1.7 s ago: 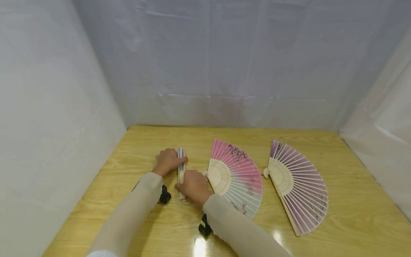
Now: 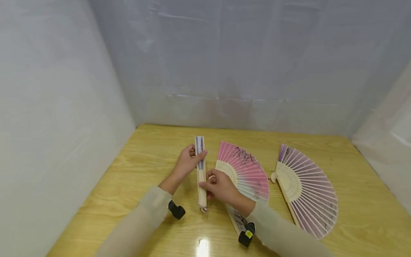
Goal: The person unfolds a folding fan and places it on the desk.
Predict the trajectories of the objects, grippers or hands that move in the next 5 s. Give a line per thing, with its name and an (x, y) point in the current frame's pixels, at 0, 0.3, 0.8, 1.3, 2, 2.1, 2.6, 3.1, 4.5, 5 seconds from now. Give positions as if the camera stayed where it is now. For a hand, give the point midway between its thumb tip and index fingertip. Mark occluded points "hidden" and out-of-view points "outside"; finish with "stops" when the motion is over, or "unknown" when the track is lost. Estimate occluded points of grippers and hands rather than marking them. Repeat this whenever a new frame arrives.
white folding fan with red blossoms: (202, 171) (207, 172) (217, 175) (222, 175) (221, 169) (221, 169) (223, 161) (224, 160) (226, 159) (227, 157)
left hand: (199, 151) (203, 157) (210, 168) (214, 169) (212, 165) stops
right hand: (197, 181) (204, 182) (216, 185) (219, 186) (218, 180) (219, 180) (222, 176) stops

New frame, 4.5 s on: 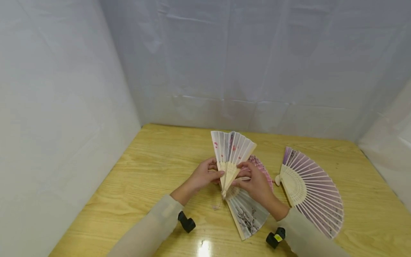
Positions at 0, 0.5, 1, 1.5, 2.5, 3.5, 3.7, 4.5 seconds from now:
white folding fan with red blossoms: (231, 160) (232, 158) (232, 157) (232, 155) (230, 152) (224, 148) (221, 144) (209, 143)
left hand: (218, 167) (217, 167) (216, 166) (214, 165) (208, 162) (201, 155) (197, 152) (182, 145)
right hand: (228, 173) (228, 175) (229, 176) (230, 177) (232, 178) (238, 180) (240, 179) (234, 187)

